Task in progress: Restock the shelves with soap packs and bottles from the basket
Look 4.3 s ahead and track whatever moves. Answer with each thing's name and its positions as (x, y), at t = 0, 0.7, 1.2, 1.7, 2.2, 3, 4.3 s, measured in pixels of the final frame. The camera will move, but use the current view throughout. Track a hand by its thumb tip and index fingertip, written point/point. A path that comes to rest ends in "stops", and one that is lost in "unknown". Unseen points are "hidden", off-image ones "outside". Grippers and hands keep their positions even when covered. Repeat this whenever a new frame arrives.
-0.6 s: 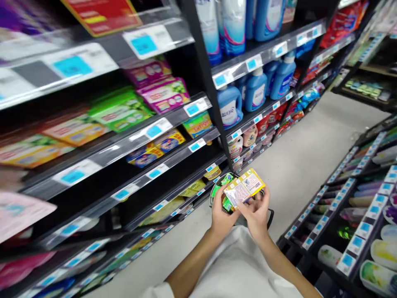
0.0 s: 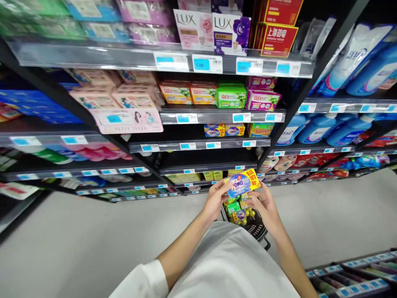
yellow and blue OMO soap pack: (243, 183) (242, 186) (244, 190) (217, 204) (181, 196) (195, 169) (212, 156)
left hand: (234, 182)/(234, 180) (232, 182)/(233, 184) (236, 183)/(237, 187) (208, 200)/(212, 202) (166, 190)/(178, 190) (179, 167)/(186, 166) (205, 155)/(207, 155)
right hand: (253, 197)/(259, 181) (256, 190)/(254, 179) (257, 193)/(256, 184) (229, 203)/(229, 194) (187, 195)/(197, 188) (201, 169)/(207, 169) (220, 154)/(224, 154)

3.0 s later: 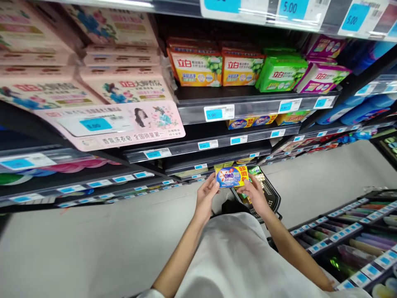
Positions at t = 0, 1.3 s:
yellow and blue OMO soap pack: (232, 176) (247, 156)
left hand: (219, 181)/(217, 173) (242, 158)/(237, 155)
right hand: (245, 179)/(243, 173) (260, 155)/(257, 151)

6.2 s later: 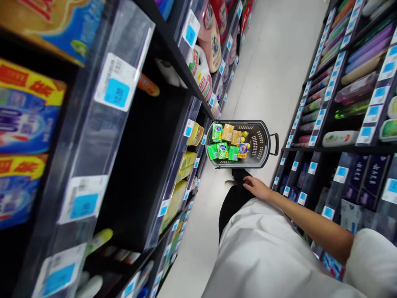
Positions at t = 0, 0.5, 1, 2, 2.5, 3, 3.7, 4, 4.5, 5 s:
yellow and blue OMO soap pack: (244, 151) (244, 151) (241, 151) (246, 174) outside outside outside outside outside outside
right hand: (244, 185)/(242, 182) (247, 169)/(249, 163) (243, 159)/(241, 145) (245, 177)/(247, 160) outside/(177, 257) outside outside outside outside outside

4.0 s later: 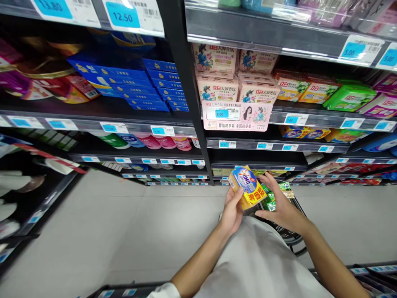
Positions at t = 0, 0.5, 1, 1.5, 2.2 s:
yellow and blue OMO soap pack: (247, 187) (242, 187) (251, 191) (265, 190) (267, 189)
left hand: (244, 186)/(244, 181) (242, 191)/(237, 183) (258, 202)/(243, 186) (264, 193)/(259, 182) (266, 194)/(263, 188)
right hand: (255, 212)/(265, 172) (256, 199)/(248, 188) (261, 201)/(252, 193) (275, 200)/(276, 187) (278, 197)/(277, 184)

